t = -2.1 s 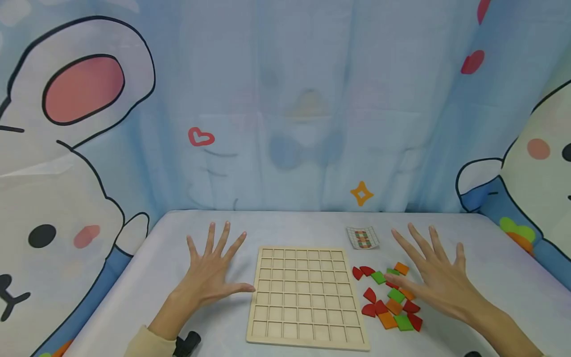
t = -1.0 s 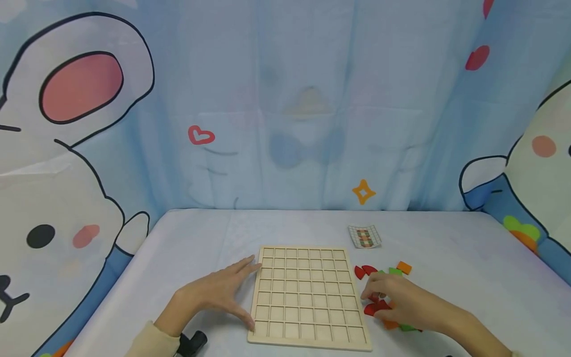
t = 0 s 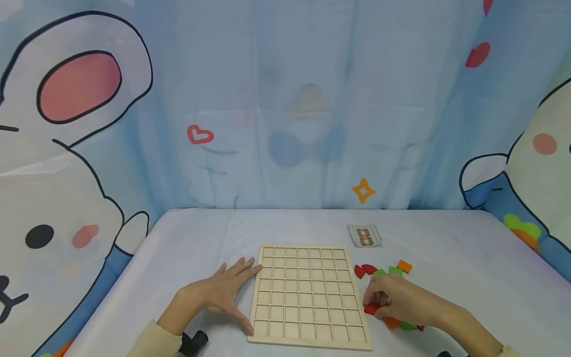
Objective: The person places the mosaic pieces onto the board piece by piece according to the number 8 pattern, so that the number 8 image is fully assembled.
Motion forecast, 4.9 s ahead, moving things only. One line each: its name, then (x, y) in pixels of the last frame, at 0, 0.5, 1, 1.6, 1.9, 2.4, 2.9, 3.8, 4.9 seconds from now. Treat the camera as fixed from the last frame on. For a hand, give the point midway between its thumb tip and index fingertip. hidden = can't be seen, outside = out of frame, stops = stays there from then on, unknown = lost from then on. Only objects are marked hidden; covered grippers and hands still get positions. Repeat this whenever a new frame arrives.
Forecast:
red quarter-circle piece: (370, 309) (371, 309) (371, 310) (352, 285) (323, 270) (294, 257) (292, 263) stops
right hand: (382, 307) (382, 307) (382, 310) (363, 282) (336, 267) (309, 255) (305, 257) (305, 258) (312, 260)

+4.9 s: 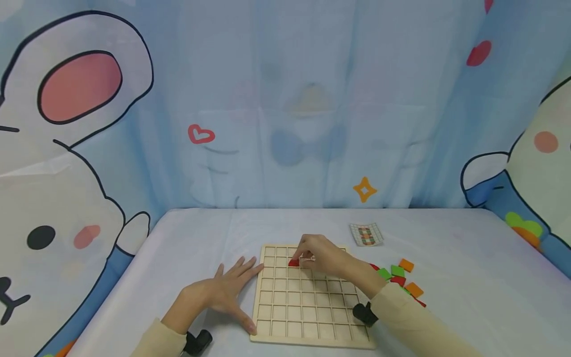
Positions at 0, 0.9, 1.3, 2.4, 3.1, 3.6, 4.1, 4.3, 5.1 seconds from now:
orange square piece: (394, 321) (394, 321) (393, 319) (393, 319) (388, 316) (345, 281) (320, 267) (317, 262) (306, 260)
right hand: (313, 260) (393, 316) (399, 319) (398, 316) (396, 316) (354, 279) (330, 262) (328, 257) (318, 255)

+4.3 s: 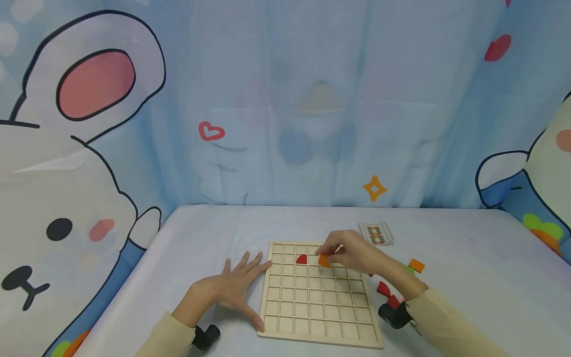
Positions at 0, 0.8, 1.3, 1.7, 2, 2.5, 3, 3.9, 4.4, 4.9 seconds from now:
orange square piece: (325, 260) (313, 258) stops
right hand: (336, 255) (326, 253) (326, 254) (325, 252) (324, 253) (325, 254) (326, 255) (393, 291) (404, 307) (404, 304)

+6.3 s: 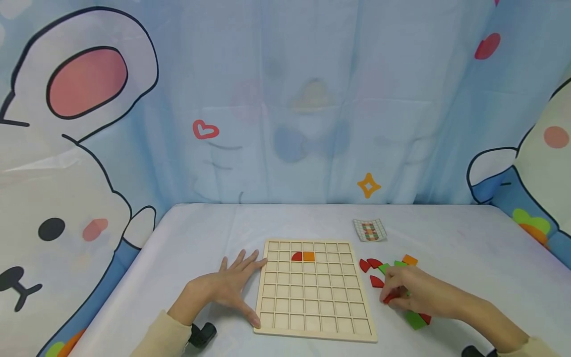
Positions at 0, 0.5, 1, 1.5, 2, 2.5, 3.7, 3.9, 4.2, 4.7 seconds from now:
red quarter-circle piece: (391, 297) (385, 287) (370, 268) (333, 253) (323, 254) stops
right hand: (396, 303) (391, 293) (377, 272) (345, 248) (335, 249) (332, 251) (332, 253) (333, 253) (341, 255) (395, 279)

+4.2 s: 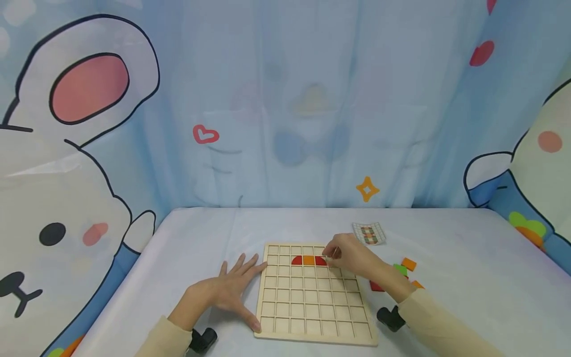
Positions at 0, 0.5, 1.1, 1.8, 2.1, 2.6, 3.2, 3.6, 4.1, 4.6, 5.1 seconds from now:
green square piece: (402, 292) (402, 292) (400, 289) (400, 290) (400, 290) (400, 289) (380, 277) (338, 266) (323, 270) stops
right hand: (341, 258) (394, 282) (408, 286) (408, 287) (409, 286) (409, 287) (387, 273) (348, 263) (333, 265) stops

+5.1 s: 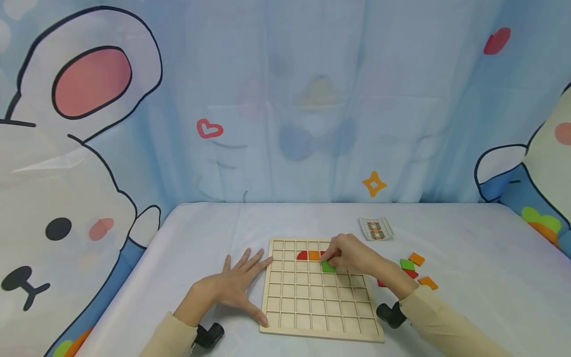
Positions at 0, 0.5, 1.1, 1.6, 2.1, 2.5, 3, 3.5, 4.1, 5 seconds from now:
green square piece: (423, 321) (423, 321) (423, 321) (423, 321) (423, 321) (424, 322) (423, 323) (425, 321) (368, 283) (305, 261)
right hand: (340, 261) (339, 261) (340, 261) (354, 262) (407, 302) (424, 323) (425, 321) (425, 321) (375, 285) (317, 256)

